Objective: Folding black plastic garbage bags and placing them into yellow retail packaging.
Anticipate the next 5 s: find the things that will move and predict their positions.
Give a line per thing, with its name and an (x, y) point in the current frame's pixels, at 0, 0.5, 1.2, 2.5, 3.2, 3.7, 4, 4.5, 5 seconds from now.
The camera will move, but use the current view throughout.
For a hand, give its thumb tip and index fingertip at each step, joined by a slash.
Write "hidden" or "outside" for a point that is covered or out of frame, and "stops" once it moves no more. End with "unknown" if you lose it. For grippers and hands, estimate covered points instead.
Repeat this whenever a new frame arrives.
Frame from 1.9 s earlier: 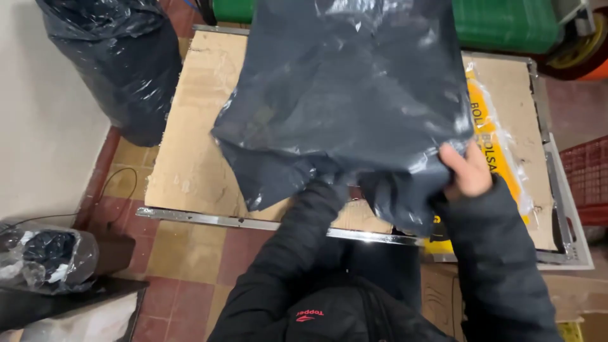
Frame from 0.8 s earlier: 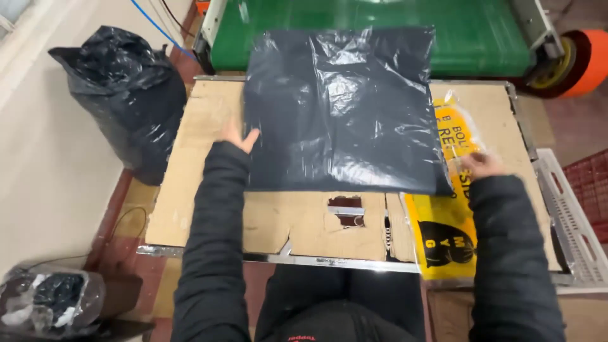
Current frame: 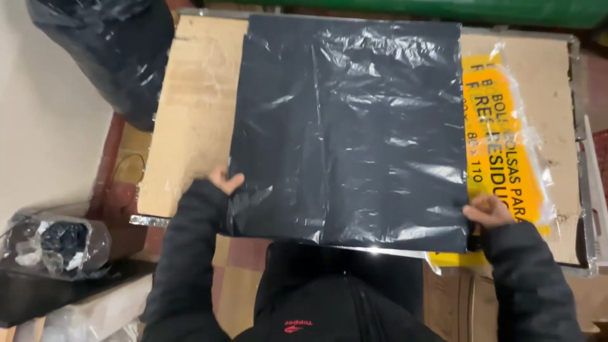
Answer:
black plastic garbage bag: (348, 133) (344, 120) (360, 134) (362, 166) (365, 174) (390, 182) (406, 191) (583, 256) outside
yellow printed retail sleeve: (492, 157) (492, 157) (492, 157) (492, 157) (492, 157) (492, 157) (492, 157) (472, 175) (498, 171)
left hand: (243, 179)/(237, 174) (339, 99)/(327, 77) (245, 53)/(280, 58) (331, 184)/(321, 150) (300, 227)/(299, 223) (333, 165)/(322, 164) (387, 150)/(376, 135) (480, 299)/(504, 293) (478, 179)/(474, 177)
right hand: (465, 211)/(472, 206) (442, 78)/(464, 68) (469, 75)/(475, 57) (380, 187)/(390, 160) (327, 232)/(329, 207) (399, 234)/(391, 226) (445, 211)/(476, 197) outside outside

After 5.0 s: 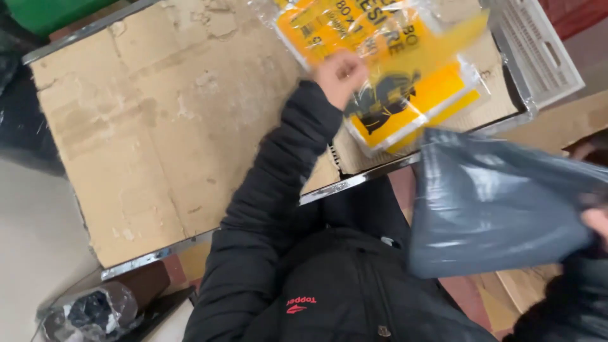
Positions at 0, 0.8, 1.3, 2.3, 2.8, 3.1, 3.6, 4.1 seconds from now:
black plastic garbage bag: (499, 204) (414, 63) (341, 145) (269, 170) (308, 183) (343, 185) hidden hidden
yellow printed retail sleeve: (394, 52) (214, 57) (213, 73) (202, 98) (306, 162) (329, 176) outside hidden
black plastic garbage bag: hidden hidden hidden (231, 45) (231, 45) (231, 45) (231, 45) (192, 12)
left hand: (368, 76)/(365, 76) (269, 110)/(260, 112) (253, 118)/(249, 112) (213, 184)/(204, 175) (306, 247)/(311, 240) (361, 276)/(369, 271) (264, 188)/(260, 174) (258, 158)/(254, 157)
right hand: (578, 209)/(577, 203) (452, 94)/(459, 77) (382, 133)/(379, 128) (273, 97)/(281, 99) (359, 214)/(362, 193) (384, 203)/(378, 177) (598, 28)/outside outside

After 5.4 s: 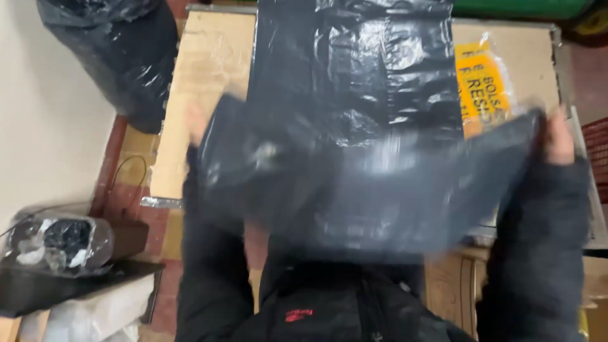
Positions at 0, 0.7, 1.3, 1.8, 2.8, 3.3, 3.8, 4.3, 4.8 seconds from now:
black plastic garbage bag: (356, 143) (349, 116) (351, 150) (362, 143) (355, 144) (363, 145) (369, 176) (405, 168) (413, 176)
left hand: (271, 109)/(262, 107) (234, 195)/(233, 196) (346, 147)/(339, 121) (259, 88)/(283, 96) (251, 164)/(252, 156) (348, 170)/(342, 138) (293, 232)/(292, 225) (332, 168)/(328, 173) (395, 205)/(388, 171)
right hand: (560, 114)/(517, 107) (456, 207)/(461, 212) (442, 99)/(455, 94) (460, 96)/(464, 90) (454, 182)/(448, 177) (375, 150)/(386, 125) (335, 230)/(332, 198) (389, 209)/(373, 201) (431, 194)/(443, 183)

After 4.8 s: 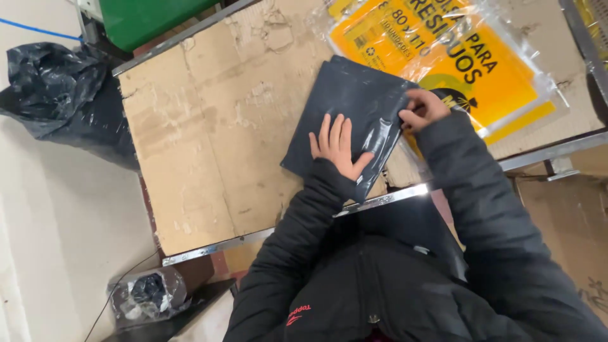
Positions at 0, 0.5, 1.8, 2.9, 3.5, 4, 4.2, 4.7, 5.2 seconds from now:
black plastic garbage bag: (350, 125) (361, 121) (449, 187) (388, 175) (332, 175) (329, 176) (330, 183) (323, 181) (318, 183)
yellow printed retail sleeve: (447, 59) (447, 59) (464, 77) (309, 74) (286, 88) (278, 106) (265, 133) (260, 127) (252, 137)
left hand: (363, 150)/(339, 119) (355, 128)/(321, 98) (406, 127)/(405, 128) (304, 132)/(293, 123) (274, 162)/(271, 160) (282, 194)/(281, 183) (294, 217)/(295, 203) (286, 203)/(282, 203) (284, 212)/(282, 213)
right hand: (404, 113)/(413, 93) (427, 83)/(438, 78) (492, 198)/(492, 180) (432, 179)/(428, 161) (384, 151)/(380, 157) (354, 127)/(357, 125) (367, 155)/(369, 154) (336, 131)/(340, 128) (329, 131)/(331, 126)

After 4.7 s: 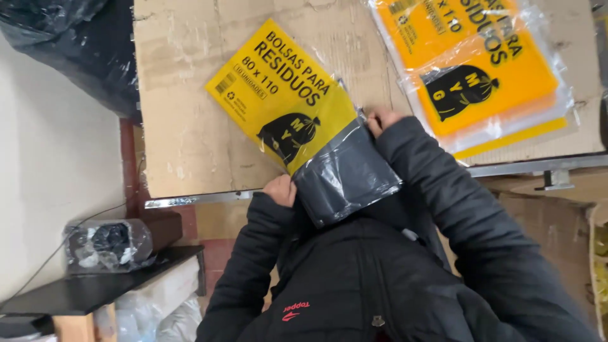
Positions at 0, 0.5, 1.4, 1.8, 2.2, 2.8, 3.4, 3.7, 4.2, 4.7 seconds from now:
black plastic garbage bag: (337, 166) (332, 166) (350, 183) (408, 227) outside hidden hidden hidden hidden hidden
yellow printed retail sleeve: (282, 97) (272, 106) (345, 166) (407, 220) outside hidden hidden hidden hidden hidden
black plastic garbage bag: hidden hidden (295, 19) (295, 19) (305, 17) (316, 66) (295, 49) (306, 22) (318, 59) (325, 55)
left hand: (293, 181)/(289, 181) (290, 190)/(287, 190) (315, 246)/(309, 245) (423, 318)/(411, 302) (326, 179)/(326, 184) (288, 184)/(287, 186) (329, 195)/(329, 196) (350, 162)/(352, 161) (232, 161)/(234, 159) (154, 138)/(161, 127)
right hand: (364, 117)/(367, 116) (356, 116)/(359, 111) (410, 215)/(414, 214) (452, 243)/(463, 216) outside (454, 78)/(467, 72) (381, 96)/(394, 67) (390, 72)/(385, 45) (427, 133)/(420, 120) (513, 84)/(501, 72)

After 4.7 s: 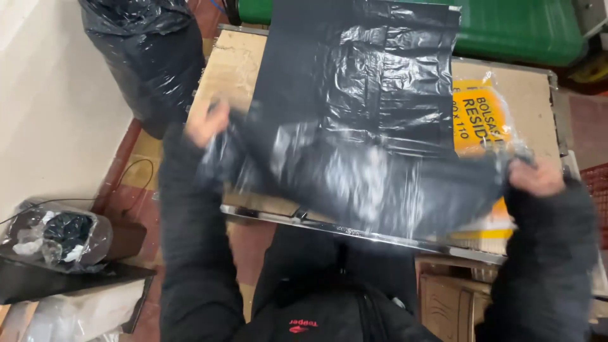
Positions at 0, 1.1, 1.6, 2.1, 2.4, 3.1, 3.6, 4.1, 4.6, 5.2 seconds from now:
black plastic garbage bag: (361, 128) (349, 149) (348, 169) (350, 172) (356, 170) (353, 168) (355, 165) (349, 169) (343, 189) (341, 165)
left hand: (222, 128)/(230, 122) (298, 130)/(289, 111) (287, 78)/(285, 66) (323, 90)/(319, 76) (260, 77)/(284, 95) (268, 78)/(265, 70) (278, 149)/(284, 143) (301, 189)/(299, 151) (320, 196)/(320, 196) (320, 143)/(309, 141)
right hand: (516, 196)/(508, 185) (421, 168)/(429, 156) (433, 117)/(460, 111) (443, 98)/(457, 101) (467, 115)/(476, 111) (469, 112)/(469, 107) (425, 186)/(426, 176) (401, 157)/(420, 138) (346, 225)/(342, 208) (382, 194)/(380, 198)

